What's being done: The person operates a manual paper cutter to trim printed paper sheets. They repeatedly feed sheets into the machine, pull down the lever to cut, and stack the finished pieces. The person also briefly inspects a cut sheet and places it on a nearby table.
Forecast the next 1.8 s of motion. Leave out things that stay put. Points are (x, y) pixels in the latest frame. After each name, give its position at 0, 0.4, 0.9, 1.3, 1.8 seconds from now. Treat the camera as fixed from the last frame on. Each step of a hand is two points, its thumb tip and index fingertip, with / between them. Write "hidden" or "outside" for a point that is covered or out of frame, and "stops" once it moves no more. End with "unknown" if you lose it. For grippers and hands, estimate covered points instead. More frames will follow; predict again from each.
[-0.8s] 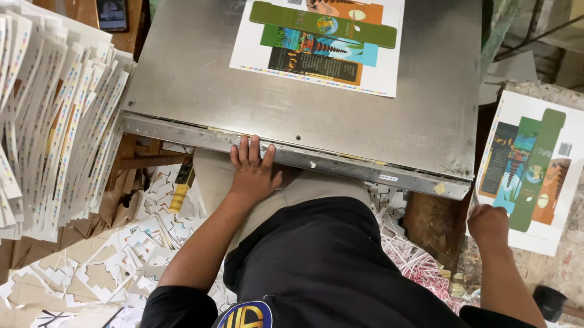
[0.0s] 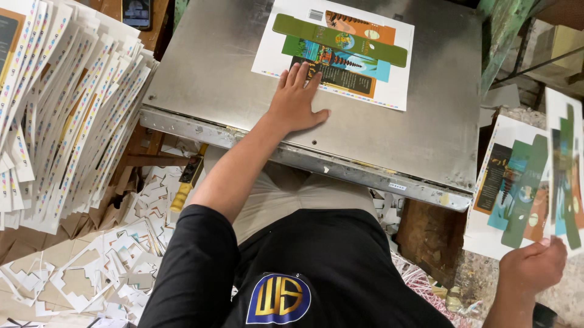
printed packaging sheet: (336, 50) (309, 132) (250, 164) (267, 171) (299, 144)
printed packaging sheet: (566, 173) (356, 71) (333, 50) (328, 48) (328, 48)
left hand: (330, 117)/(320, 78) (277, 171)/(287, 166) (205, 195)/(218, 182) (229, 223)/(234, 212) (220, 180)/(218, 172)
right hand: (549, 246)/(556, 238) (419, 135)/(418, 118) (385, 107)/(383, 92) (375, 147)/(357, 157) (376, 137)/(378, 117)

